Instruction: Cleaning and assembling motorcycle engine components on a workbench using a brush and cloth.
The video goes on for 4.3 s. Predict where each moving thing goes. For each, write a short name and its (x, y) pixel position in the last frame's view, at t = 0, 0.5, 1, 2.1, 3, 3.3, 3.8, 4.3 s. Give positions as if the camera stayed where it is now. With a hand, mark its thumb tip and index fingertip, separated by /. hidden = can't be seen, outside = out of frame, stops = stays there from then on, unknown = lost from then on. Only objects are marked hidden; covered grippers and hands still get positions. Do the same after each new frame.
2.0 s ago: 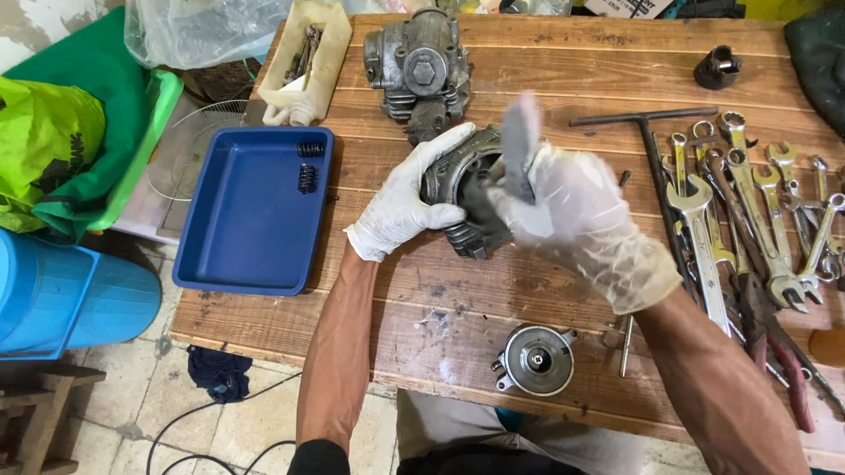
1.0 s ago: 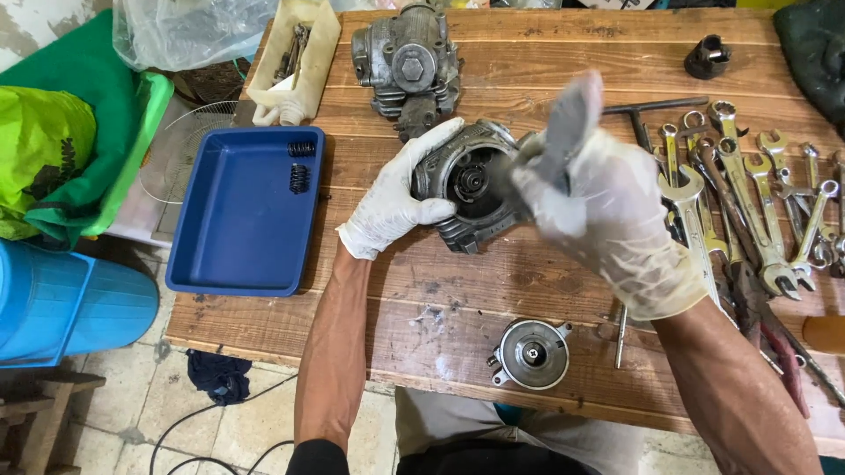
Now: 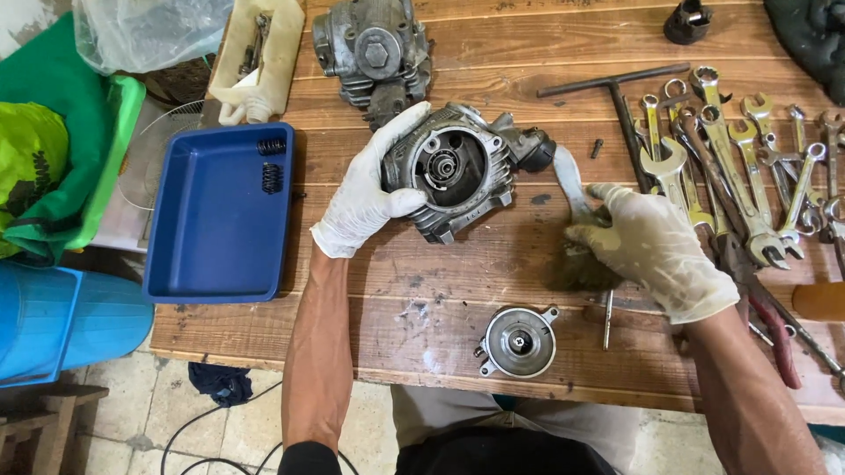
finned cylinder head with round opening: (453, 172) (454, 175) (471, 195) (482, 200) (476, 203) (473, 205) stops
round metal cam cover: (520, 342) (520, 342) (520, 342) (518, 342) (528, 343) (510, 329) (484, 320) (492, 307)
left hand: (425, 197)/(423, 108) (436, 205)/(422, 104) (453, 218)/(446, 126) (450, 219)/(458, 137) (446, 218)/(457, 137) (441, 220)/(455, 138) (451, 227)/(450, 134) (449, 228)/(448, 136)
right hand: (571, 234)/(591, 205) (492, 233)/(514, 144) (498, 251)/(506, 194) (524, 368)/(517, 294) (521, 359)/(527, 292) (506, 359)/(511, 295) (489, 352)/(485, 273) (490, 338)/(495, 268)

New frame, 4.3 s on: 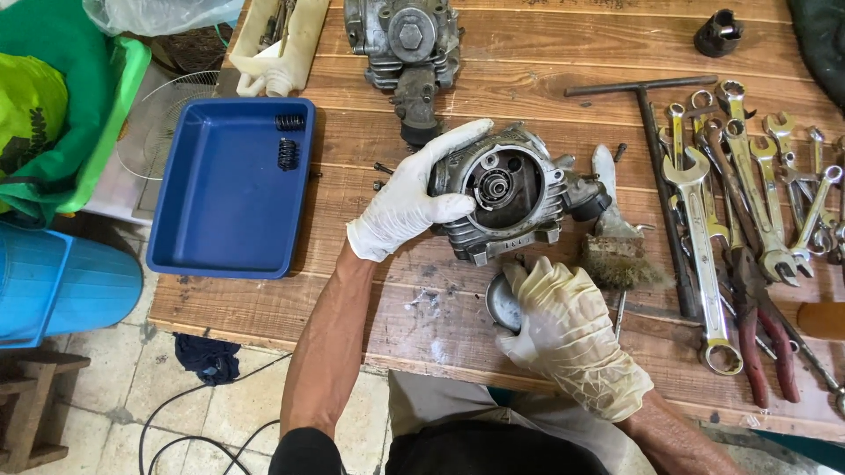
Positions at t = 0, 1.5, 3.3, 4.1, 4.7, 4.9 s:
finned cylinder head with round opening: (503, 191) (507, 184) (525, 200) (495, 188) (504, 189) (506, 190)
round metal cam cover: (508, 301) (529, 306) (669, 242) (557, 188) (539, 181) (537, 180)
left hand: (485, 215)/(489, 123) (476, 194)/(490, 117) (522, 230)/(480, 136) (471, 176)/(494, 129) (478, 174)/(493, 127) (482, 176)/(493, 128)
right hand: (501, 332)/(515, 261) (503, 330)/(535, 260) (837, 254)/(779, 178) (530, 255)/(568, 127) (511, 239)/(529, 134) (511, 238)/(531, 132)

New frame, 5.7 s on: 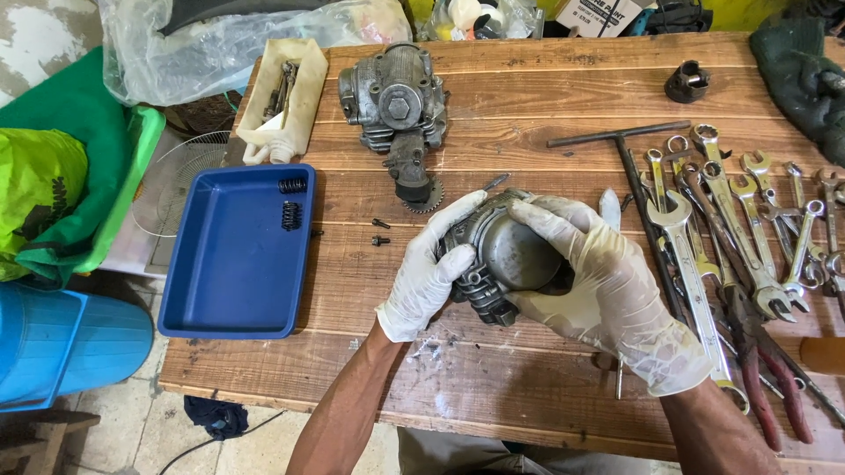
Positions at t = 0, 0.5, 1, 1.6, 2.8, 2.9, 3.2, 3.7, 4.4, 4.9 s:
finned cylinder head with round opening: (491, 256) (495, 256) (499, 258) (524, 252) (529, 246) (526, 246) (510, 247) (505, 243) (530, 257) (524, 262)
round metal cam cover: (520, 249) (522, 251) (526, 255) (526, 247) (536, 260) (537, 260) (530, 272) (543, 274) (605, 269) (639, 231)
left hand: (469, 250)/(479, 195) (472, 251)/(481, 197) (487, 313)/(481, 196) (503, 293)/(486, 194) (498, 309)/(489, 201) (496, 310)/(488, 201) (490, 315)/(485, 203) (488, 307)/(485, 201) (513, 304)/(495, 200) (514, 303)/(492, 200)
right hand: (515, 302)/(515, 211) (514, 305)/(525, 213) (512, 309)/(526, 211) (609, 297)/(616, 248) (556, 313)/(591, 268) (531, 320)/(580, 248) (527, 323)/(546, 225) (538, 318)/(547, 223) (573, 314)/(674, 233) (717, 267)/(646, 198)

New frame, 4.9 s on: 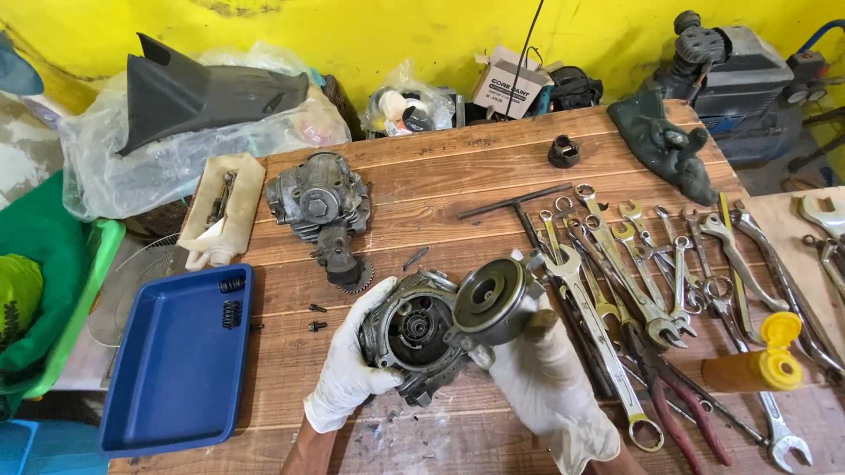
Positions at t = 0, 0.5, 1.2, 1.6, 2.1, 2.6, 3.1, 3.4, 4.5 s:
round metal cam cover: (492, 298) (495, 291) (489, 299) (486, 288) (470, 304) (459, 321) (427, 337) (485, 355) (548, 362)
left hand: (403, 377)/(390, 282) (404, 378)/(392, 282) (405, 382)/(393, 284) (405, 381)/(391, 284) (404, 382)/(392, 284) (400, 382)/(391, 284) (390, 390)/(385, 286) (392, 390)/(385, 288) (399, 377)/(390, 282)
right hand: (541, 324)/(503, 267) (548, 303)/(487, 265) (519, 326)/(516, 285) (512, 303)/(496, 269) (496, 318)/(480, 282) (483, 327)/(493, 298) (446, 349)/(449, 313) (510, 385)/(513, 326) (564, 393)/(579, 347)

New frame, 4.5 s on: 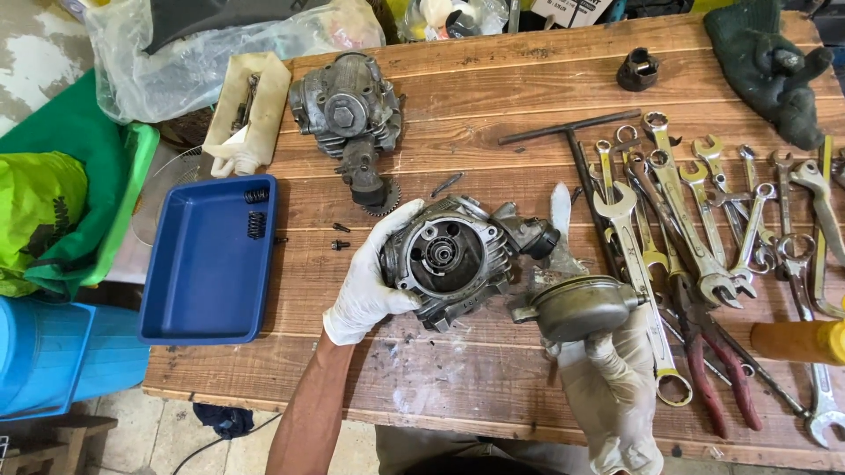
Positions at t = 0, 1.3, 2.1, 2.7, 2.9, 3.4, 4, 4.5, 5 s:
finned cylinder head with round opening: (449, 260) (430, 266) (424, 267) (418, 267) (417, 267) (416, 266) (421, 264) stops
round metal cam cover: (582, 307) (459, 269) (465, 271) (454, 276) (454, 274) stops
left hand: (419, 305)/(418, 205) (417, 319)/(411, 211) (418, 314)/(409, 213) (417, 315)/(406, 212) (412, 317)/(405, 209) stops
right hand: (596, 341)/(621, 296) (475, 279)/(485, 252) (464, 305)/(500, 225) (456, 312)/(450, 235) (459, 310)/(451, 231) (449, 310)/(442, 229) (454, 320)/(466, 224) (448, 308)/(456, 231) (442, 308)/(457, 227)

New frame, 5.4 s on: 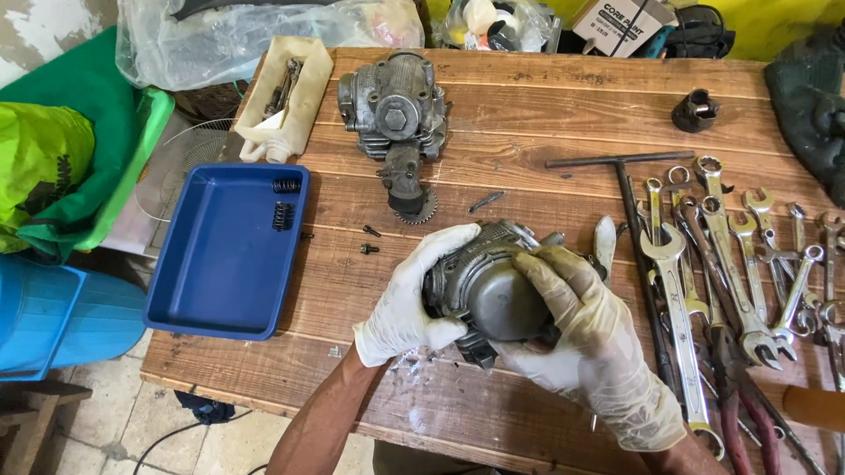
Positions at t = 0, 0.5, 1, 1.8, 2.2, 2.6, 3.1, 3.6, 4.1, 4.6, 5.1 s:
finned cylinder head with round opening: (483, 288) (510, 285) (508, 264) (502, 261) (503, 265) (504, 273) (499, 276) (495, 275) (494, 269) (480, 309) (474, 359)
round metal cam cover: (507, 302) (512, 288) (503, 255) (500, 251) (500, 256) (502, 262) (500, 266) (498, 273) (496, 260) (481, 295) (479, 375)
small dark bolt: (621, 228) (566, 234) (514, 239) (514, 227) (517, 230) (521, 226) (528, 226) hidden hidden hidden hidden
left hand: (470, 318)/(472, 235) (472, 318)/(479, 221) (468, 275)/(489, 200) (463, 267)/(482, 198) (469, 271)/(483, 199) (472, 279)/(484, 206) (470, 282)/(483, 211) (468, 290)/(475, 213) (462, 268)/(471, 206) (440, 318)/(464, 238) (438, 420)/(447, 297)
right hand: (501, 342)/(524, 258) (592, 262)/(575, 231) (558, 255)/(553, 248) (542, 238)/(543, 236) (544, 236)/(547, 237) (548, 239)/(548, 239) (548, 242)/(551, 243) (556, 244)/(559, 246) (567, 232)/(556, 241) (538, 338)/(541, 280) (538, 397)/(546, 339)

